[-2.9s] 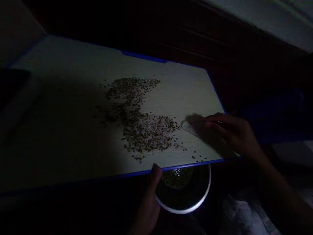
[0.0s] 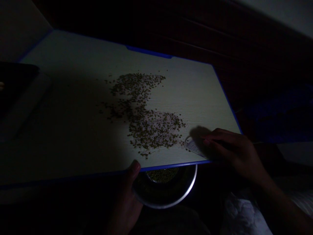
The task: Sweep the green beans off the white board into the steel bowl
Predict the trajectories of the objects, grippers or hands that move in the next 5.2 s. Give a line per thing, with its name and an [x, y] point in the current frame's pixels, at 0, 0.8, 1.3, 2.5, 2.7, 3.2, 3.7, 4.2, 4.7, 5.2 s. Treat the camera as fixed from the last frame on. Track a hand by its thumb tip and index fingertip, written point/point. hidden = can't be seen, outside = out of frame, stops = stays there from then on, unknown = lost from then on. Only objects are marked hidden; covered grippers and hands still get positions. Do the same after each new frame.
steel bowl: [165, 185] [165, 188] [155, 189] stops
clear plastic scraper: [196, 146] [174, 159] [160, 152] [153, 151] [157, 150] [156, 151] [158, 144] [148, 142] [150, 156] [150, 160]
scattered green beans: [145, 114] [145, 115] [142, 115] [137, 115] stops
left hand: [138, 161]/[142, 151] [141, 161]/[148, 157] [126, 163]/[136, 148] [125, 164]/[138, 155] [127, 163]/[137, 150] [128, 162]/[139, 151] [128, 162]/[139, 152] [129, 162]/[139, 153] [130, 162]/[139, 149] unknown
right hand: [205, 142]/[201, 146] [183, 159]/[176, 161] [171, 145]/[163, 146] [169, 143]/[156, 147] [171, 141]/[161, 144] [170, 141]/[157, 146] [173, 142]/[161, 145] [169, 144]/[152, 147] [171, 150]/[156, 153] [170, 155]/[156, 157]

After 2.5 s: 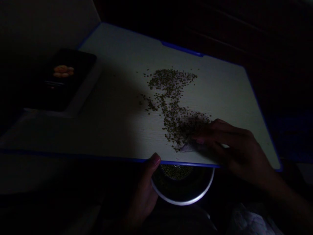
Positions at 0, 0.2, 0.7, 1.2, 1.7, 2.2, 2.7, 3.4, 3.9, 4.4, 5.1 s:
clear plastic scraper: [189, 146] [192, 145] [191, 147] [193, 140] [186, 137] [188, 150] [187, 154] [195, 143] [181, 156] [191, 137] [198, 122]
right hand: [205, 141]/[194, 142] [207, 140]/[197, 141] [206, 139]/[194, 142] [209, 141]/[197, 142] [206, 142]/[192, 142] [210, 148]/[197, 149] [209, 153]/[195, 152] [220, 150]/[210, 148] [202, 154]/[190, 151] [211, 139]/[200, 140] [217, 129]/[209, 128]

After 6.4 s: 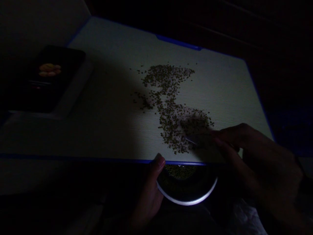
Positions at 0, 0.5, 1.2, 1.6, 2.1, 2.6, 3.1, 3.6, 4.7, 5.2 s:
steel bowl: [187, 183] [177, 179] stops
clear plastic scraper: [196, 138] [203, 145] [195, 151] [192, 157] [192, 150] [179, 154] [178, 156] [176, 155] [202, 149] [190, 156]
left hand: [162, 154]/[166, 146] [153, 149]/[155, 137] [153, 150]/[155, 149] [154, 149]/[157, 151] [154, 150]/[157, 149] [154, 150]/[157, 151] [158, 150]/[155, 155] [156, 149]/[158, 151] [153, 148]/[156, 140] [152, 149]/[157, 143]
right hand: [216, 145]/[209, 142] [218, 155]/[211, 153] [215, 157]/[205, 153] [210, 163]/[201, 158] [208, 160]/[198, 156] [198, 162]/[188, 157] [202, 165]/[191, 161] [199, 165]/[188, 160] [215, 157]/[209, 156] [212, 162]/[201, 158]

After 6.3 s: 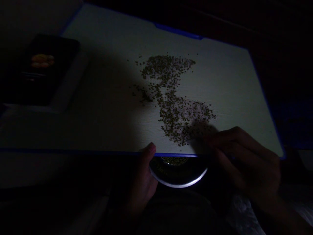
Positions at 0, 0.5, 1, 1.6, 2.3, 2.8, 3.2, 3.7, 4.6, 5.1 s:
clear plastic scraper: [196, 138] [195, 145] [190, 150] [191, 151] [196, 151] [193, 146] [200, 140] [187, 148] [185, 148] [185, 151]
left hand: [155, 142]/[155, 132] [153, 141]/[155, 133] [155, 141]/[153, 133] [157, 142]/[158, 136] [152, 142]/[156, 137] [155, 142]/[157, 137] [155, 141]/[156, 133] [154, 141]/[157, 139] [154, 141]/[157, 143] [156, 141]/[158, 144]
right hand: [213, 148]/[203, 145] [218, 152]/[208, 152] [215, 159]/[205, 156] [215, 159]/[207, 156] [220, 160]/[212, 156] [213, 155]/[204, 153] [219, 148]/[212, 150] [210, 155]/[197, 150] [207, 157]/[195, 153] [209, 159]/[197, 156]

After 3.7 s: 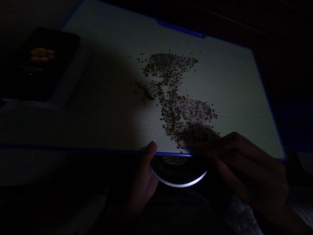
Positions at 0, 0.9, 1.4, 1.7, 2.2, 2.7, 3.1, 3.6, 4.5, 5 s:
clear plastic scraper: [189, 148] [187, 148] [186, 151] [184, 148] [195, 143] [185, 148] [186, 151] [186, 146] [219, 142] [214, 134]
left hand: [156, 141]/[158, 138] [156, 141]/[158, 142] [157, 141]/[159, 143] [157, 141]/[160, 142] [155, 142]/[158, 137] [155, 141]/[158, 142] [156, 141]/[158, 145] [156, 142]/[159, 139] [156, 141]/[158, 133] [160, 141]/[159, 135]
right hand: [212, 156]/[199, 151] [209, 157]/[197, 153] [211, 159]/[200, 156] [208, 161]/[197, 158] [213, 153]/[204, 151] [208, 158]/[196, 151] [210, 163]/[199, 158] [206, 157]/[196, 152] [237, 151]/[232, 150] [231, 144]/[225, 142]

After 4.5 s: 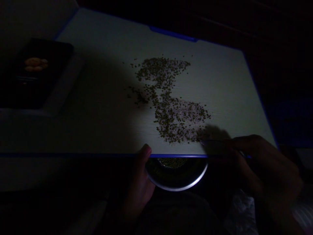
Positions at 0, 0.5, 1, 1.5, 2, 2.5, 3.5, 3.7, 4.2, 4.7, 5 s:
steel bowl: [177, 174] [179, 173] [182, 173] stops
clear plastic scraper: [212, 142] [207, 135] [212, 135] [203, 143] [212, 140] [211, 149] [213, 141] [208, 143] [210, 149] [209, 146] [210, 139]
left hand: [150, 143]/[154, 135] [155, 143]/[154, 137] [156, 144]/[160, 139] [159, 144]/[160, 138] [160, 145]/[154, 132] [159, 144]/[158, 134] [159, 144]/[158, 134] [161, 144]/[158, 133] [156, 145]/[155, 135] [157, 145]/[157, 134] [160, 145]/[157, 133]
right hand: [230, 150]/[224, 149] [224, 143]/[218, 141] [226, 145]/[222, 144] [218, 149]/[214, 148] [230, 149]/[226, 150] [225, 155]/[222, 156] [230, 149]/[227, 149] [224, 152]/[223, 151] [225, 155]/[222, 155] [225, 153]/[222, 153] [226, 146]/[223, 146]

